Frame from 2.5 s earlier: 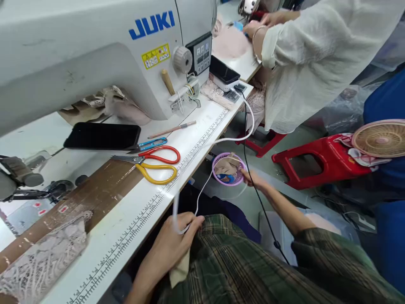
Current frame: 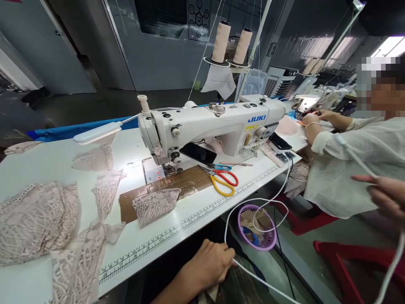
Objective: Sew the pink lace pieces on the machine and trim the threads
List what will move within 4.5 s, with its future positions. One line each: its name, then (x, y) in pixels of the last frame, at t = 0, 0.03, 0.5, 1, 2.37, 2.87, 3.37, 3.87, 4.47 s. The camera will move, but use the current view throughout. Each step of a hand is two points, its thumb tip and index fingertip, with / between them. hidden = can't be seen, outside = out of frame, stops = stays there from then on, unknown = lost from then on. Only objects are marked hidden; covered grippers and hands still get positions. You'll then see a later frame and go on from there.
white charging cable: (244, 203) (245, 202) (256, 189) hidden (250, 174) stops
beige fabric scrap: (214, 291) (213, 291) hidden hidden (162, 192) (161, 192) (162, 187) (163, 187) (162, 181)
left hand: (231, 264)/(227, 267) (234, 264)/(230, 266) (245, 262)/(247, 250) (219, 269)/(227, 249) (136, 199)/(137, 201) (158, 176)/(159, 177) (155, 176)/(158, 176) (156, 173)/(158, 176) (154, 170)/(156, 171)
right hand: (370, 181)/(353, 184) (352, 182)/(335, 185) (210, 144)/(207, 142) unknown

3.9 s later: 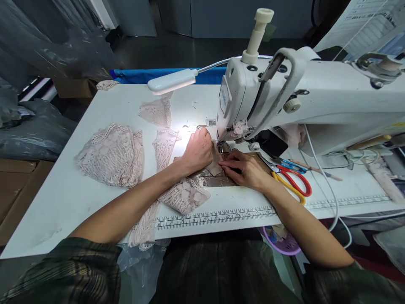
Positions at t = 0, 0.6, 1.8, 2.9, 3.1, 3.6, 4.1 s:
beige fabric scrap: (215, 162) (214, 154) (212, 139) stops
pink lace piece: (186, 196) (186, 196) (186, 196) (211, 189) (211, 190) (203, 183) (214, 199)
left hand: (210, 144)/(210, 147) (208, 139)/(209, 141) (196, 162)/(190, 153) (209, 173)/(209, 150) (214, 181)/(212, 173) (207, 185)/(206, 161) (221, 200)/(224, 193)
right hand: (225, 169)/(217, 167) (222, 164)/(216, 161) (229, 164)/(222, 164) (227, 176)/(221, 175) (227, 195)/(219, 172) (220, 180)/(219, 183) (223, 203)/(217, 208)

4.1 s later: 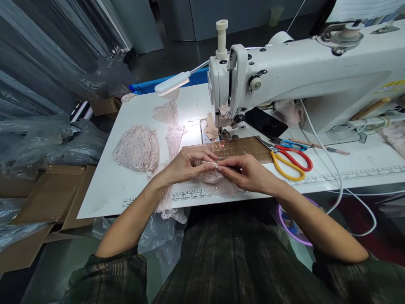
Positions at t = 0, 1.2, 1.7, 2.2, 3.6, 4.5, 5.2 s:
pink lace piece: (213, 174) (213, 174) (214, 175) (216, 179) (213, 180) (213, 181) (209, 161)
left hand: (215, 171)/(219, 166) (218, 168)/(213, 153) (217, 167)/(210, 158) (221, 173)/(216, 164) (202, 179)/(205, 182) (214, 180)/(206, 168) (215, 167)/(215, 168)
right hand: (217, 172)/(214, 179) (219, 167)/(221, 170) (217, 169)/(216, 161) (215, 154)/(221, 159) (219, 171)/(212, 171) (224, 158)/(226, 169) (214, 155)/(218, 161)

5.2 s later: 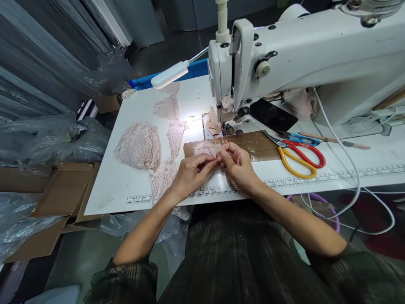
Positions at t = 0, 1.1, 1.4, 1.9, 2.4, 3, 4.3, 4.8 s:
pink lace piece: (211, 158) (211, 174) (210, 175) (204, 162) (208, 182) (205, 185) (175, 146) (209, 157)
left hand: (218, 165)/(218, 165) (205, 171)/(204, 173) (211, 172)/(207, 167) (195, 162)/(188, 163) (209, 171)/(198, 152) (205, 167)/(195, 151) (176, 131)/(175, 127) (226, 176)/(225, 170)
right hand: (216, 153)/(220, 158) (226, 178)/(224, 184) (222, 170)/(223, 176) (245, 160)/(244, 165) (210, 188)/(206, 175) (207, 168)/(202, 165) (288, 139)/(288, 145) (280, 133)/(282, 137)

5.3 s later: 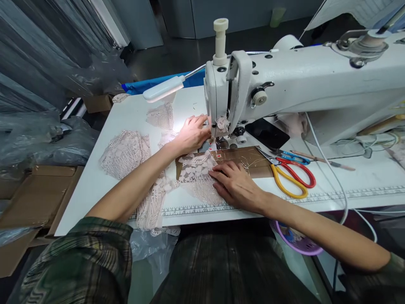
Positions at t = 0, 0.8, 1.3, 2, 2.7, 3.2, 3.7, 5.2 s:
pink lace piece: (201, 177) (202, 172) (203, 168) (202, 170) (202, 167) (203, 167) (201, 167) (204, 166)
right hand: (216, 182)/(210, 173) (224, 157)/(214, 156) (225, 160)/(213, 158) (224, 163)/(213, 163) (222, 183)/(220, 179) (211, 180)/(214, 180) (214, 183)/(215, 183) (216, 177)/(218, 179)

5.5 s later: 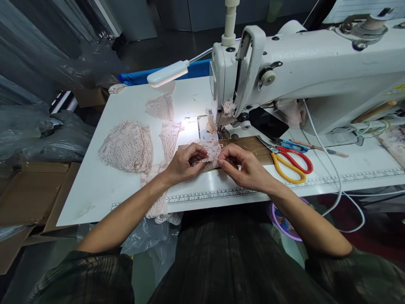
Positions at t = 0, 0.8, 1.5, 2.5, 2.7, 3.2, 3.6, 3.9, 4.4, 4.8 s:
left hand: (208, 163)/(207, 158) (210, 160)/(207, 156) (204, 157)/(207, 156) (205, 158)/(210, 158) (209, 166)/(214, 164) (213, 190)/(218, 180) (216, 183)/(215, 183) (216, 186)/(218, 184) (220, 186)/(221, 186) (220, 175)/(218, 165)
right hand: (219, 164)/(221, 166) (221, 201)/(224, 197) (212, 161)/(213, 163) (206, 169)/(209, 173) (210, 184)/(212, 182) (231, 159)/(218, 154) (229, 154)/(216, 151) (231, 154)/(218, 151) (231, 157)/(218, 154) (231, 164)/(217, 162)

